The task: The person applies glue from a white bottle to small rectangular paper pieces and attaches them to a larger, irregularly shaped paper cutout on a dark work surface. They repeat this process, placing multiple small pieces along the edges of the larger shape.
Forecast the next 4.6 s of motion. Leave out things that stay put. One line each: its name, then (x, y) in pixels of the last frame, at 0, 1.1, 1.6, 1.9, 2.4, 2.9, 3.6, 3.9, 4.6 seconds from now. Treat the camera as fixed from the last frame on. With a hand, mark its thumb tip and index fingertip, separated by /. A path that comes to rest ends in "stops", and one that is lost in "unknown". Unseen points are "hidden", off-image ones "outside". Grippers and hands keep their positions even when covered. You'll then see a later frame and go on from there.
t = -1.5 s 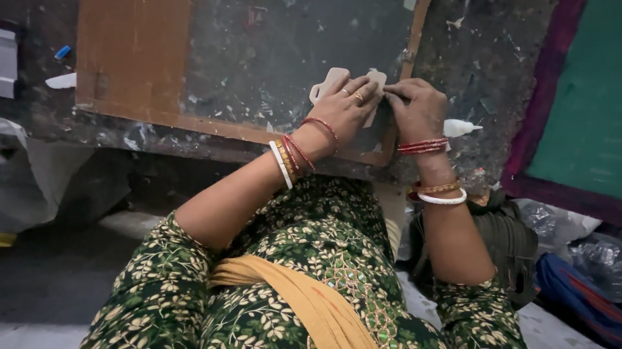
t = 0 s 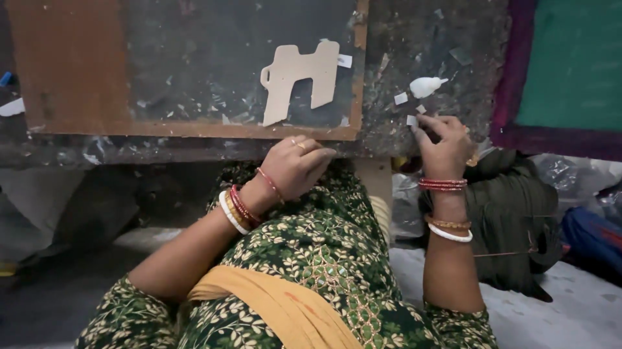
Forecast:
white glue bottle: (426, 86) (426, 86) (426, 86) (426, 86) (432, 83) (367, 124) stops
small white rectangular paper piece: (412, 121) (366, 140) (353, 135) (344, 123) (341, 121) stops
left hand: (325, 162)/(332, 153) (354, 145)/(358, 139) (349, 140)/(350, 135) (339, 128)/(336, 124) (340, 124)/(328, 124) (301, 123)/(296, 122) stops
right hand: (417, 128)/(423, 117) (372, 146)/(371, 134) (360, 141)/(360, 135) (371, 123)/(377, 115) (419, 89)/(432, 79) (378, 136)/(376, 118) (381, 132)/(370, 117) stops

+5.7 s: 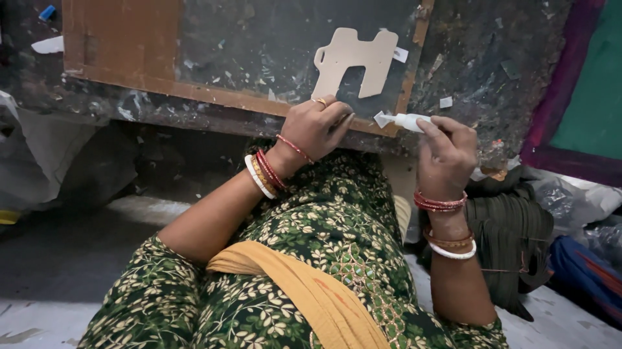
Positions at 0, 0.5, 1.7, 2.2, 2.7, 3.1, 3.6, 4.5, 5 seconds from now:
white glue bottle: (412, 122) (463, 107) (488, 108) stops
small white rectangular paper piece: (381, 119) (381, 119) (389, 126) (395, 112) (391, 79) (387, 82) stops
left hand: (350, 117)/(345, 115) (351, 118)/(347, 115) (376, 124)/(379, 115) (367, 96)/(377, 72) (369, 84)/(371, 81) stops
right hand: (424, 137)/(420, 118) (455, 122)/(469, 111) (402, 134)/(396, 128) (408, 116)/(403, 111) (399, 89)/(401, 79) (394, 98)/(395, 87) (390, 97)/(391, 86) (391, 95)/(386, 83) (395, 98)/(386, 83)

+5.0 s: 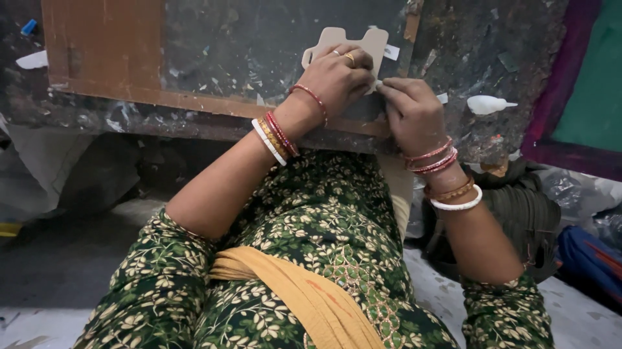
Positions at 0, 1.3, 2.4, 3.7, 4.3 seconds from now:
left hand: (366, 89)/(367, 83) (364, 90)/(368, 82) (364, 93)/(364, 88) (344, 148)/(344, 143) (351, 163)/(351, 156)
right hand: (390, 101)/(380, 87) (400, 109)/(384, 80) (387, 110)/(386, 87) (438, 106)/(445, 100) (403, 108)/(405, 102)

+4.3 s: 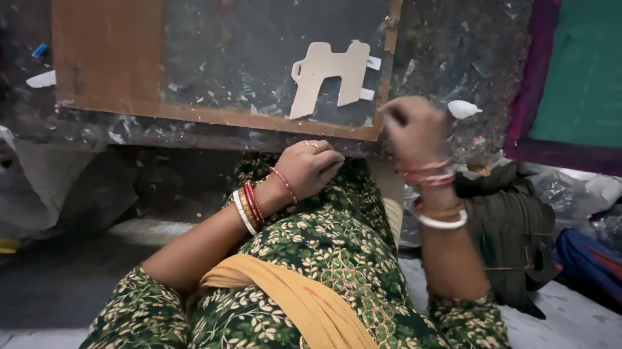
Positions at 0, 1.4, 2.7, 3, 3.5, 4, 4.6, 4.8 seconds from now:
white glue bottle: (463, 110) (447, 110) (382, 116) (441, 103) (440, 109) stops
left hand: (339, 168)/(338, 161) (362, 117)/(352, 112) (353, 120)/(347, 115) (356, 124)/(350, 109) (353, 116)/(345, 114) (332, 120)/(330, 115) (337, 100)/(348, 91) (339, 104)/(345, 97)
right hand: (385, 114)/(386, 108) (440, 117)/(450, 92) (398, 123)/(386, 106) (435, 109)/(453, 96) (455, 132)/(474, 116) (369, 117)/(364, 104) (367, 123)/(367, 114) (371, 125)/(373, 118)

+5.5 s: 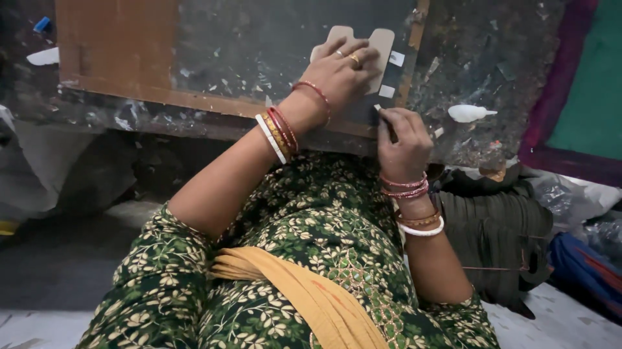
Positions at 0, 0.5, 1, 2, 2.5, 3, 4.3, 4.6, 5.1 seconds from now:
small white rectangular paper piece: (378, 107) (378, 111) (377, 110) (368, 104) stops
left hand: (364, 90)/(376, 75) (359, 93)/(374, 79) (361, 94)/(371, 92) (363, 95)/(372, 80) stops
right hand: (382, 119)/(383, 110) (384, 125)/(385, 113) (382, 123)/(382, 112) (372, 119)/(371, 110) (371, 120)/(370, 110) stops

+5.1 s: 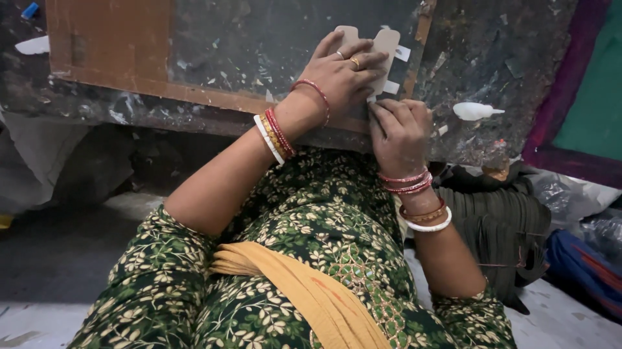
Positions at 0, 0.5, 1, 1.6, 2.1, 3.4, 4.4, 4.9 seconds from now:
left hand: (367, 92)/(379, 74) (369, 90)/(379, 74) (368, 89)/(380, 72) (370, 89)/(380, 72) (364, 90)/(379, 75) (370, 101)/(384, 71) (374, 113)/(385, 69) (359, 103)/(386, 65)
right hand: (372, 115)/(372, 103) (369, 114)/(372, 103) (373, 118)/(372, 104) (391, 119)/(377, 94) (378, 130)/(375, 100) (397, 133)/(387, 103) (391, 121)/(377, 95) (402, 121)/(388, 92)

